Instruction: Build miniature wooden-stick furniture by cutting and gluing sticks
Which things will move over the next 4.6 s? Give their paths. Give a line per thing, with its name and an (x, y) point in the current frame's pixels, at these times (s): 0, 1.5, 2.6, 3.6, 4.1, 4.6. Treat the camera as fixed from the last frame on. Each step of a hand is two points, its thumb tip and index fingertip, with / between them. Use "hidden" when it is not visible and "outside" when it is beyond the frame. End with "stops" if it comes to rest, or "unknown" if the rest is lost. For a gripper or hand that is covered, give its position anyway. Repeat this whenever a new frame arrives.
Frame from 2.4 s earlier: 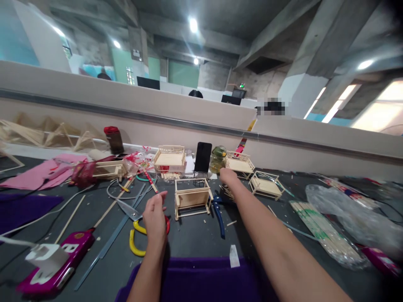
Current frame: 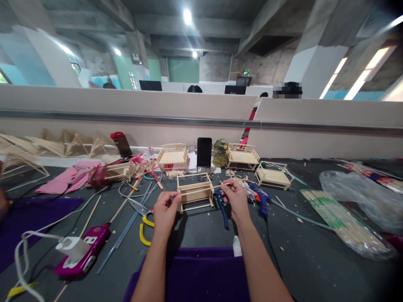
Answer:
short wooden stick: (201, 190) (191, 195) (193, 192) stops
left hand: (181, 196)/(181, 196) (166, 198)/(165, 199) (178, 200)/(182, 199) (176, 199)/(180, 198) (176, 199)/(179, 198) (180, 198)/(182, 198)
right hand: (222, 184)/(224, 183) (213, 190)/(211, 190) (216, 187)/(214, 186) (214, 189)/(214, 190) (211, 192)/(208, 190) (212, 191)/(209, 190)

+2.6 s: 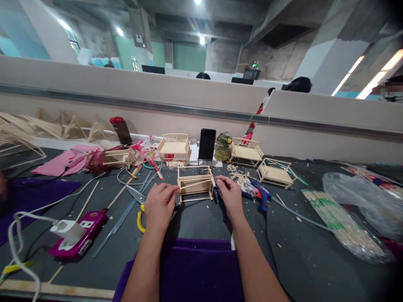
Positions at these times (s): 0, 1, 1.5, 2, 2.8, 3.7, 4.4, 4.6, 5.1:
short wooden stick: (194, 184) (195, 187) (193, 187) (195, 186) (195, 186) (199, 173) (213, 184) (200, 177) (224, 198)
blue-handled cutting pliers: (218, 195) (218, 195) (218, 195) (218, 195) (218, 195) (218, 195) (226, 191) (230, 185) (220, 210)
left hand: (178, 190)/(182, 190) (176, 190)/(180, 189) (175, 190)/(179, 189) (180, 189)/(182, 189) (181, 188)/(182, 188) (187, 190)/(191, 189) (199, 196)/(203, 198) (191, 192)/(195, 192) (214, 209)/(216, 213)
right hand: (218, 180)/(216, 179) (216, 182)/(215, 184) (212, 185)/(209, 183) (213, 185)/(210, 183) (213, 184)/(210, 183) (261, 195)/(256, 196) (225, 196)/(224, 200) (232, 189)/(234, 192) (228, 211)/(227, 215)

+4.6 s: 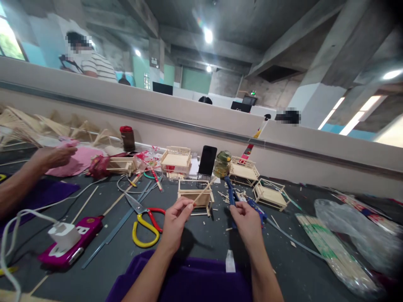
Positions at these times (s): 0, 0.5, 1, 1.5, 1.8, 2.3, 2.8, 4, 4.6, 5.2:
short wooden stick: (203, 191) (224, 214) (223, 210) (215, 198) (223, 208) (226, 209) (228, 210) hidden hidden hidden
blue-handled cutting pliers: (232, 200) (225, 220) (221, 218) (215, 228) (213, 228) (215, 226) (218, 230) (229, 226) (226, 212) (229, 207)
left hand: (193, 205)/(196, 206) (214, 223)/(215, 227) (212, 221)/(214, 225) (201, 210)/(203, 214) (204, 215)/(204, 223) (205, 217)/(204, 222) (208, 218)/(205, 225) (202, 208)/(201, 208) (172, 178)/(169, 174) (167, 175)/(166, 174)
right hand: (231, 205)/(232, 209) (227, 227)/(225, 231) (212, 243)/(208, 226) (230, 253)/(221, 225) (227, 250)/(221, 219) (226, 252)/(217, 219) (224, 256)/(215, 228) (221, 243)/(222, 245) (215, 222)/(229, 215) (239, 179)/(240, 179)

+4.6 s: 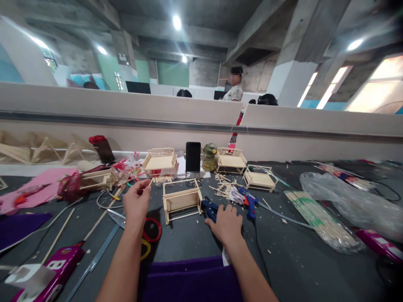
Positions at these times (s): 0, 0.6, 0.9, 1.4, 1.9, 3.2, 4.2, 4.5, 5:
short wooden stick: hidden hidden hidden (204, 157) (175, 200) (175, 206) (176, 208) (177, 204) hidden
blue-handled cutting pliers: (213, 211) (212, 219) stops
left hand: (153, 186)/(151, 181) (148, 183)/(148, 182) (145, 184)/(144, 182) (154, 186)/(155, 184) (154, 205)/(156, 198) (163, 206)/(161, 199) (167, 207)/(160, 197) (167, 206)/(160, 196) (144, 199)/(146, 197)
right hand: (207, 219)/(221, 209) (226, 170)/(228, 170) (225, 178)/(226, 176) (213, 166)/(213, 169) (195, 199)/(192, 202) (183, 207)/(182, 209) (190, 212)/(189, 207) (194, 202)/(192, 204) (218, 193)/(217, 195)

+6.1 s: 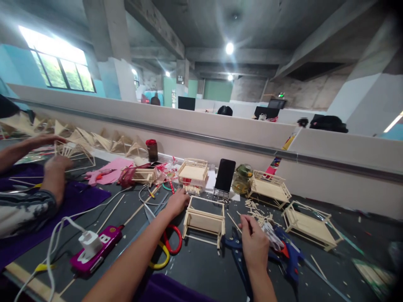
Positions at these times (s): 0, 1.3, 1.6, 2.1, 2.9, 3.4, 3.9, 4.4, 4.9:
long wooden stick: (110, 214) (110, 214) (110, 214) (110, 214) hidden hidden (160, 175) (195, 210) (189, 218)
left hand: (187, 202)/(189, 205) (182, 199)/(179, 194) (165, 204)/(164, 195) (150, 198)/(143, 198) (142, 198)/(131, 196) (140, 191)/(137, 192) (155, 183)/(156, 184) (192, 205)/(190, 205) (176, 214)/(173, 212)
right hand: (243, 217)/(240, 218) (249, 219)/(248, 212) (250, 219)/(248, 213) (246, 219)/(243, 215) (256, 218)/(251, 213) (270, 219)/(265, 213) (252, 217)/(248, 218) (224, 224)/(221, 224) (219, 226)/(215, 225)

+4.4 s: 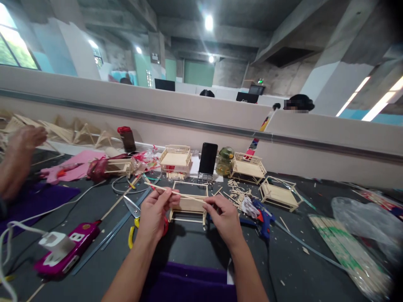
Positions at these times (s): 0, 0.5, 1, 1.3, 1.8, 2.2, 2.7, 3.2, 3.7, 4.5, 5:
long wooden stick: (176, 194) (171, 203) (173, 204) (175, 204) (176, 206) (176, 206) (178, 222) (174, 231) (203, 237) (207, 210) (199, 202)
left hand: (173, 190)/(171, 191) (157, 201)/(154, 200) (164, 204)/(167, 201) (167, 206)/(171, 206) (166, 206)/(174, 205) (166, 205)/(174, 205) (166, 203)/(171, 198) (161, 200)/(162, 196) (170, 201)/(171, 197) (165, 199)/(165, 195) (177, 206)/(178, 204)
right hand: (206, 204)/(203, 203) (202, 206)/(198, 206) (203, 208)/(199, 209) (206, 206)/(203, 203) (213, 203)/(209, 204) (209, 206)/(205, 206) (207, 206)/(202, 207) (192, 239)/(186, 239) (206, 211)/(199, 207) (204, 212)/(206, 214) (209, 198)/(208, 201)

